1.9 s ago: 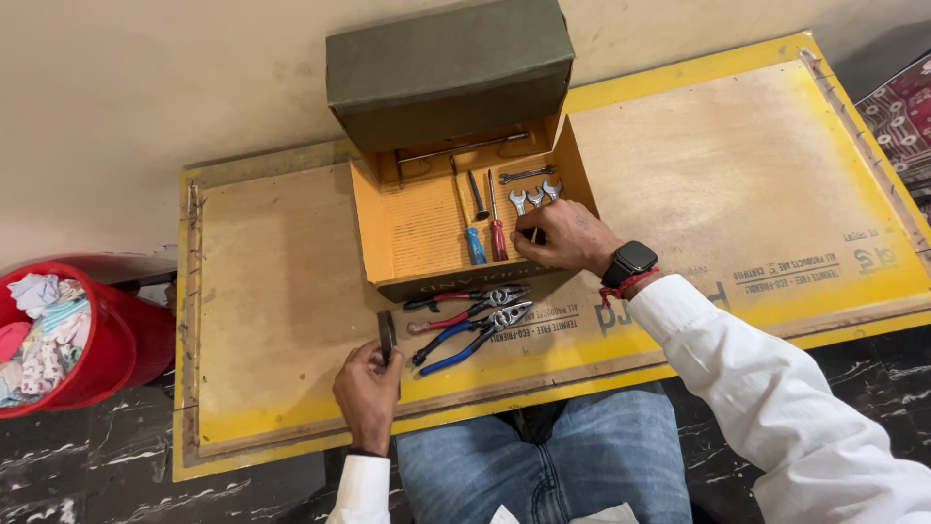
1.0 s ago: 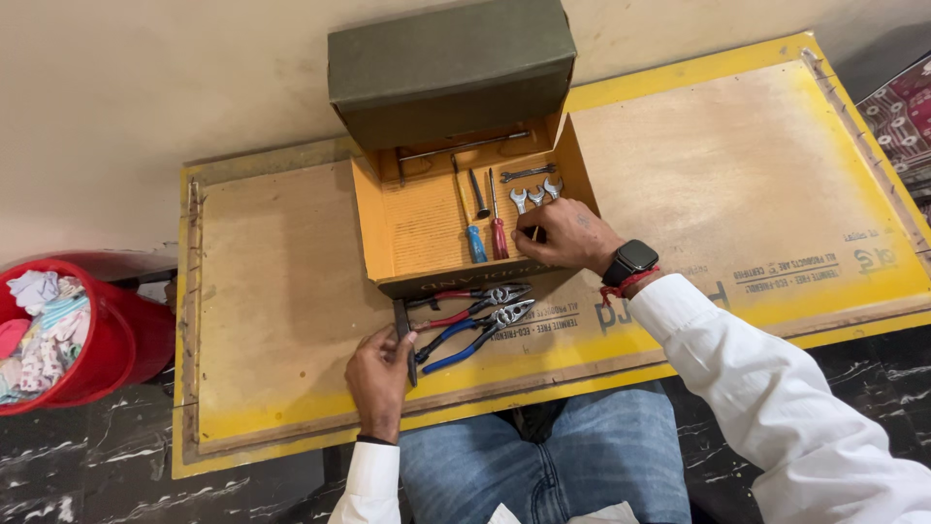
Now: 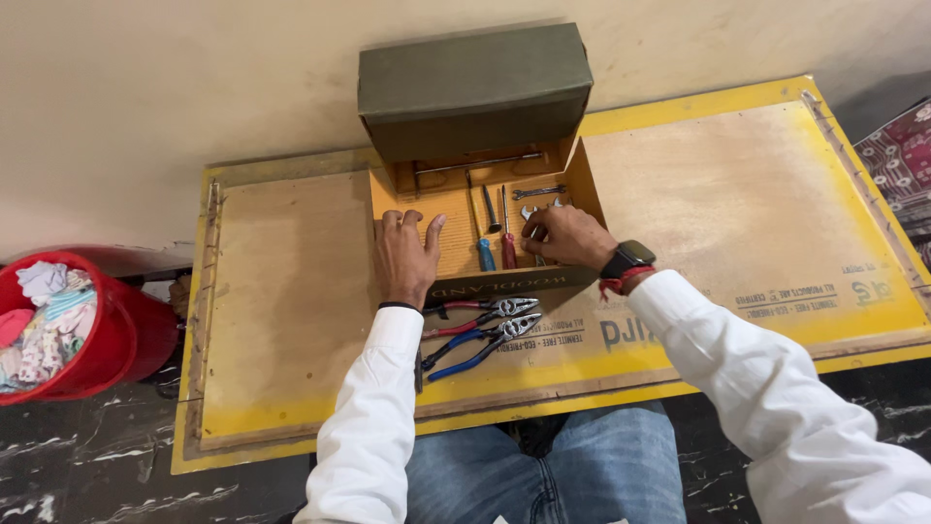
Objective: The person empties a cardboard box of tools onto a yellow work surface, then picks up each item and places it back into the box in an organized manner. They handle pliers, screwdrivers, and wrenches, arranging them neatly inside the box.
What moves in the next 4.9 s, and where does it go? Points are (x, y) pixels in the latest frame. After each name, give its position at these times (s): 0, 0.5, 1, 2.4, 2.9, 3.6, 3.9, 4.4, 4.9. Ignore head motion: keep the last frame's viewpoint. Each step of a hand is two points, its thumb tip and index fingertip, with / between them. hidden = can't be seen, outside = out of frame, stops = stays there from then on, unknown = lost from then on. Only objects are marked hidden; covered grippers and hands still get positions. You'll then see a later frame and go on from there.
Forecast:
steel T-handle socket wrench: (479, 163) (479, 163) (479, 163) (484, 195) (535, 327) (508, 324) stops
left hand: (442, 214)/(417, 217) (435, 218)/(417, 226) (432, 224)/(418, 230) (423, 231)/(419, 233) stops
right hand: (525, 244)/(525, 235) (497, 243)/(523, 239) (484, 200)/(486, 186) (508, 209)/(520, 199) (565, 341)/(560, 325) (522, 332)/(514, 312) (530, 325)/(526, 312) (524, 241)/(522, 235) (497, 242)/(523, 232)

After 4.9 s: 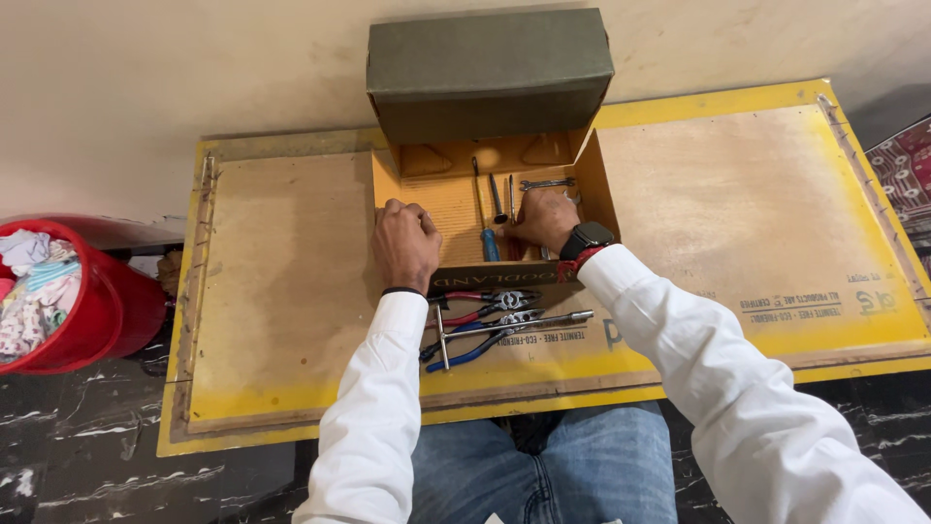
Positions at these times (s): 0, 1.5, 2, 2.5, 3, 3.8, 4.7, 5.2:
steel T-handle socket wrench: (516, 326) (516, 326) (516, 326) (516, 326) (516, 326) (516, 326) (522, 328) (631, 318)
red-handled screwdriver: (512, 218) (520, 307) (505, 310) (512, 311) (588, 319) (602, 290) stops
right hand: (505, 235)/(531, 227) (545, 324)/(529, 302) (524, 321)/(510, 298) (544, 315)/(519, 292) (616, 335)/(597, 309) (619, 302)/(615, 280) (547, 345)/(530, 320) (649, 331)/(634, 310)

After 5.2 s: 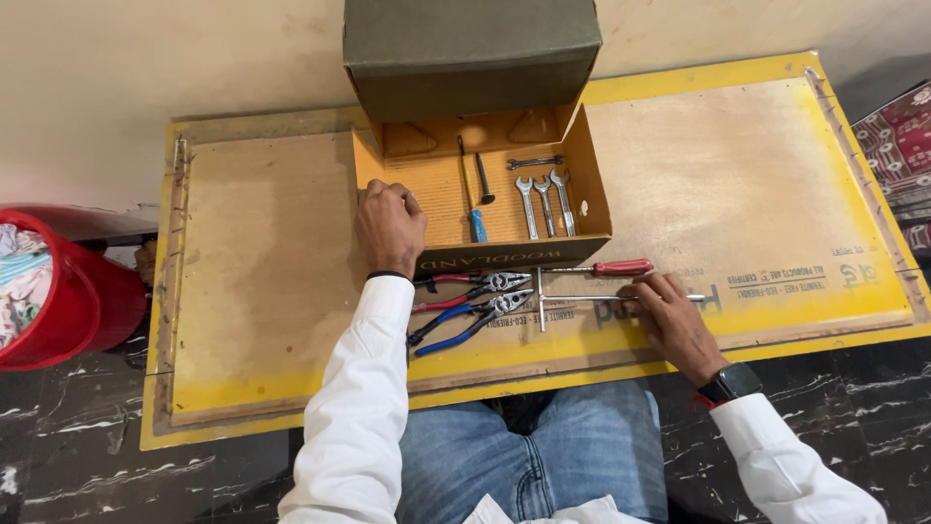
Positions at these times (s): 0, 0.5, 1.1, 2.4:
right hand: (640, 312)/(625, 291) (624, 306)/(615, 290) (576, 203)/(572, 190) (518, 208)/(532, 196)

